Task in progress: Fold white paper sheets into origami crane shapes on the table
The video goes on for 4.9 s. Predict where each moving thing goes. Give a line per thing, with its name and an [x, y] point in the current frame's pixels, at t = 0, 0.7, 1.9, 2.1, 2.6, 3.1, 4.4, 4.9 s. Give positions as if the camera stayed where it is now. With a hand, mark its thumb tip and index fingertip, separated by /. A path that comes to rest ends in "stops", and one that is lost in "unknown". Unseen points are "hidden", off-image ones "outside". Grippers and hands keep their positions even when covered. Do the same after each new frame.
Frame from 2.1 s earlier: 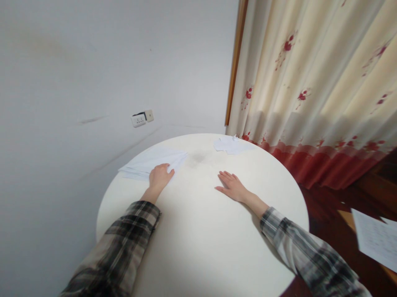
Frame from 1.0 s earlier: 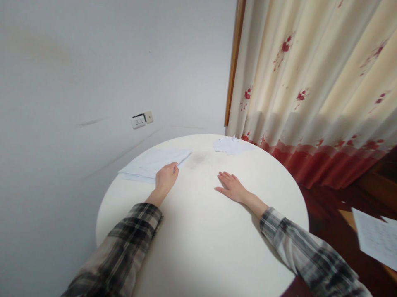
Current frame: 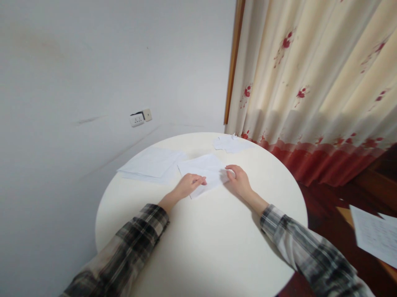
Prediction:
white paper sheet: [203, 172] [214, 189] stops
left hand: [205, 178]/[207, 186] [210, 189]/[212, 190] [210, 193]/[210, 179] [211, 194]/[210, 178] stops
right hand: [228, 172]/[224, 169] [232, 170]/[228, 168] [217, 189]/[216, 176] [217, 191]/[216, 178] [217, 192]/[216, 178] [217, 192]/[216, 178] [214, 196]/[212, 178] [214, 195]/[212, 179]

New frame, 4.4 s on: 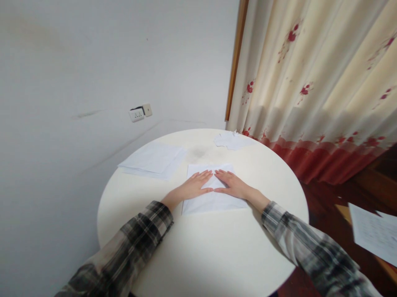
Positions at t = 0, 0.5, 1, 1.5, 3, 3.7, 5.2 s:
white paper sheet: [213, 186] [214, 186] [214, 187] [214, 186] [212, 182] [215, 176] [212, 177]
left hand: [213, 191]/[214, 174] [213, 190]/[215, 175] [212, 189]/[215, 178] [212, 188]/[216, 179] [204, 173]/[204, 166] [196, 167]/[191, 160] [213, 181]/[211, 171]
right hand: [216, 192]/[213, 175] [216, 192]/[213, 175] [217, 192]/[214, 175] [218, 192]/[214, 176] [229, 171]/[229, 169] [232, 169]/[234, 166] [227, 171]/[226, 168]

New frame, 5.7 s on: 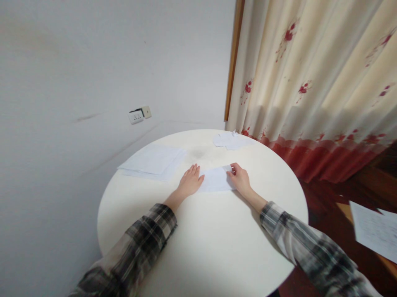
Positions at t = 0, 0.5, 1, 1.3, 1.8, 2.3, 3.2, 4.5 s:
left hand: [202, 176]/[200, 168] [201, 174]/[198, 168] [195, 168]/[193, 168] [193, 167]/[193, 168] [193, 167]/[193, 168] [198, 169]/[197, 169] [205, 174]/[204, 175] [198, 171]/[199, 172]
right hand: [229, 172]/[228, 168] [231, 171]/[230, 167] [235, 168]/[235, 167] [235, 168]/[235, 167] [235, 168]/[235, 167] [233, 168]/[233, 167] [235, 167]/[233, 167] [241, 164]/[239, 164]

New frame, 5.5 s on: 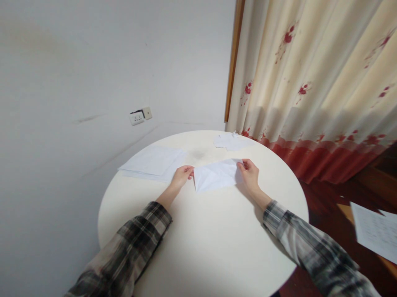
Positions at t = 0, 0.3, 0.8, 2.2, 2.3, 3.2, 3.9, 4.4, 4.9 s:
white paper sheet: [217, 175] [213, 178] [215, 179] [214, 179] [214, 179] [210, 181] stops
left hand: [193, 168]/[195, 170] [187, 168]/[190, 165] [213, 184]/[214, 175] [210, 183]/[213, 174] [210, 183]/[213, 175] [207, 181]/[210, 172] [212, 183]/[213, 173] [213, 185]/[213, 173] [215, 189]/[213, 174]
right hand: [239, 164]/[239, 163] [233, 171]/[233, 168] [229, 173]/[230, 169] [224, 173]/[223, 167] [228, 172]/[228, 168] [220, 189]/[214, 185] [217, 189]/[214, 185] [217, 184]/[215, 184] [219, 184]/[213, 181]

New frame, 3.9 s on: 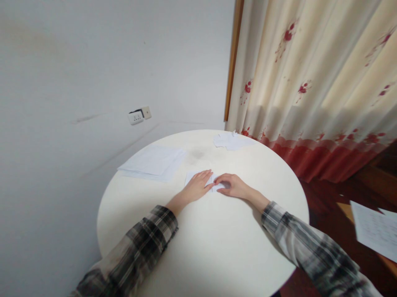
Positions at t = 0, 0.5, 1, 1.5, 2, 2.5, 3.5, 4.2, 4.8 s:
right hand: [219, 191]/[215, 186] [219, 185]/[217, 185] [221, 185]/[215, 183] [223, 187]/[218, 181] [234, 191]/[225, 182] [233, 189]/[226, 177] [225, 179]/[221, 178] stops

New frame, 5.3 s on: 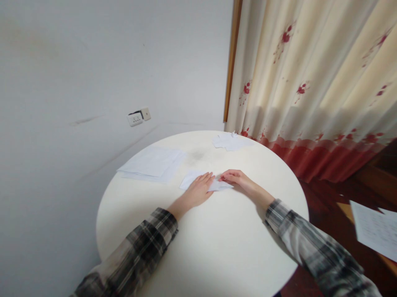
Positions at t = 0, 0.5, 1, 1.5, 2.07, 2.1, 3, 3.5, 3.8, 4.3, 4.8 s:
white paper sheet: [213, 183] [207, 172] [215, 185] [224, 186] [228, 196] [228, 195] [220, 183] [222, 182] [220, 180] [216, 182] [216, 183]
left hand: [213, 190]/[216, 178] [207, 170]/[208, 170] [211, 173]/[213, 172] [219, 181]/[219, 180] [209, 177]/[209, 170] [211, 179]/[212, 172] [205, 180]/[206, 177] [217, 188]/[217, 179] [216, 188]/[216, 178] [209, 183]/[213, 178] [212, 185]/[212, 177]
right hand: [224, 176]/[222, 178] [229, 169]/[227, 172] [226, 175]/[224, 176] [227, 173]/[229, 173] [225, 180]/[227, 181] [225, 181]/[226, 182] [229, 178]/[231, 169] [229, 178]/[232, 166] [227, 177]/[226, 165] [228, 188]/[220, 188] [225, 189]/[221, 190]

